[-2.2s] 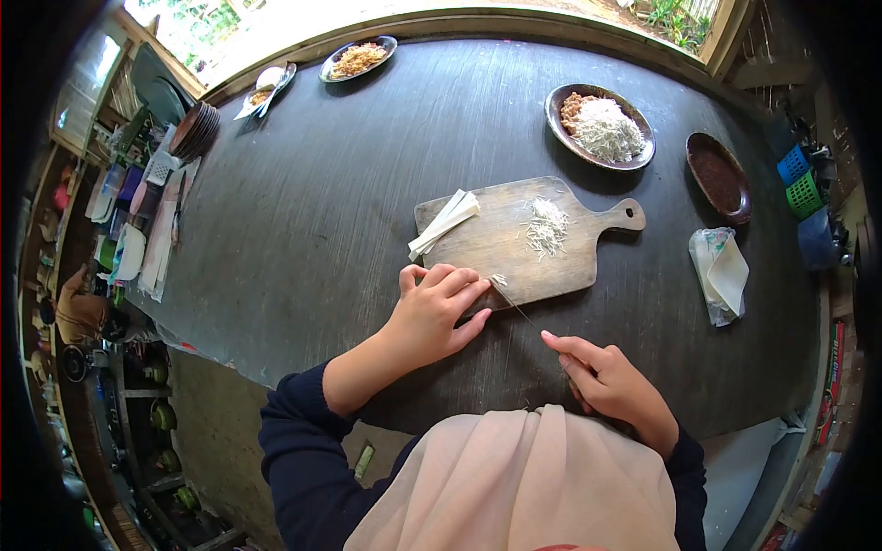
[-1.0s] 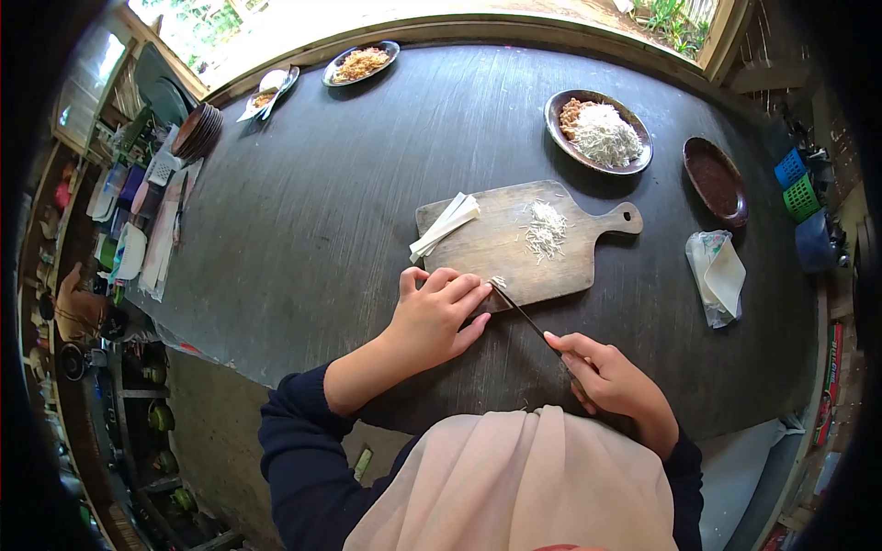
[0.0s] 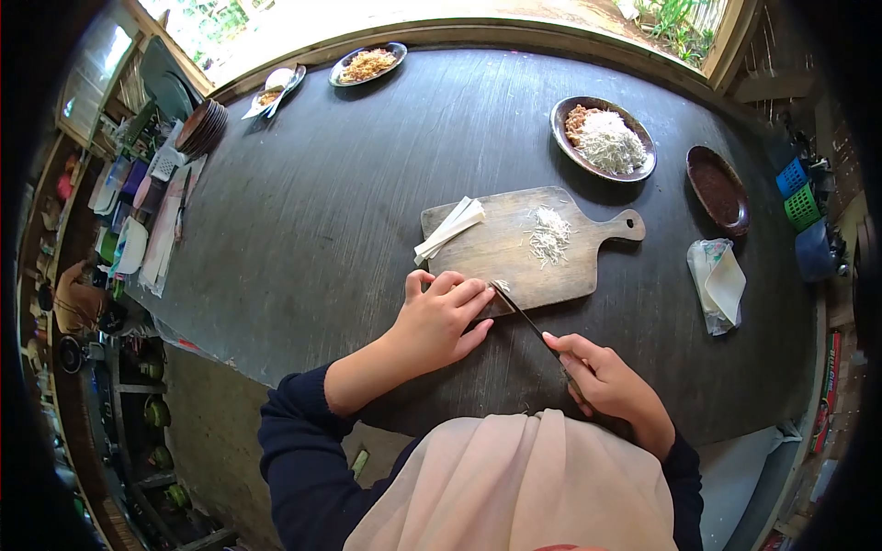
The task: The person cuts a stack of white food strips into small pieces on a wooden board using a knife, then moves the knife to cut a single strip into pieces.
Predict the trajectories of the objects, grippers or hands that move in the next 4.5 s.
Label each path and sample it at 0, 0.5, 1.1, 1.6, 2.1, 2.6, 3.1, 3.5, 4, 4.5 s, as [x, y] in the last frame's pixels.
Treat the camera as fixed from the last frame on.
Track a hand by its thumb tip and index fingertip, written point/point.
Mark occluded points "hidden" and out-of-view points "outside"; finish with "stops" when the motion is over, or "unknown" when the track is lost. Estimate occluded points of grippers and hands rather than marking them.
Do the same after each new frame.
kitchen knife: [532, 325] [534, 326] [534, 324] [534, 326] [543, 333] [541, 334] [539, 332] [539, 339] [553, 326] [575, 307]
right hand: [566, 362]/[544, 344] [566, 361]/[545, 342] [565, 362]/[543, 340] [566, 362]/[544, 341] [574, 362]/[552, 346] [568, 359]/[546, 342] [566, 358]/[546, 340] [573, 360]/[550, 341] [586, 351]/[565, 325] [597, 332]/[580, 303]

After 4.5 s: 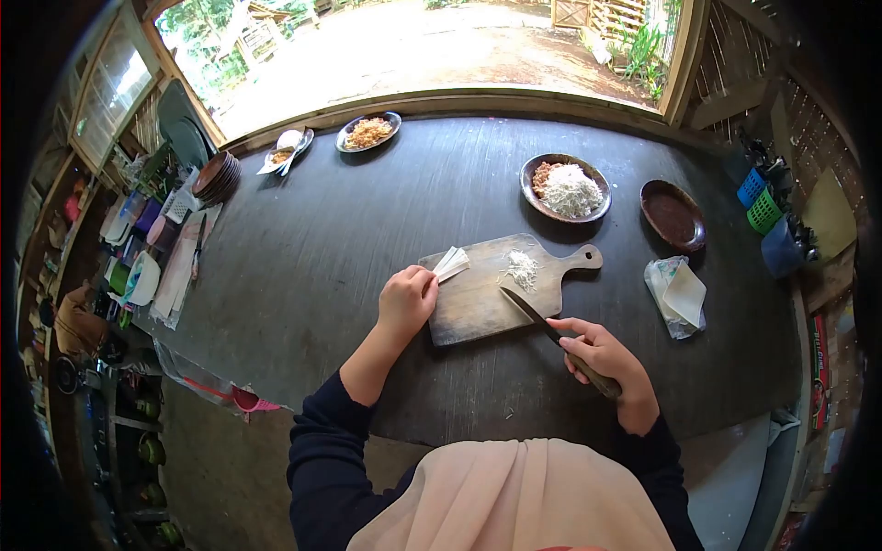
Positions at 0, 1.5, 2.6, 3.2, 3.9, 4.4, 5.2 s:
kitchen knife: [543, 324] [533, 330] [543, 321] [535, 325] [504, 329] [501, 331] [497, 335]
white food strip: [446, 274] [471, 306] [459, 316] [469, 310] stops
left hand: [435, 281]/[432, 278] [459, 312]/[452, 307] [447, 330]/[451, 324] [471, 336]/[471, 310] [465, 327]/[473, 306] stops
right hand: [562, 341]/[547, 322] [547, 337]/[534, 321] [558, 333]/[545, 316] [545, 338]/[536, 321] [525, 361]/[508, 323] [522, 367]/[507, 335] [520, 371]/[502, 341]

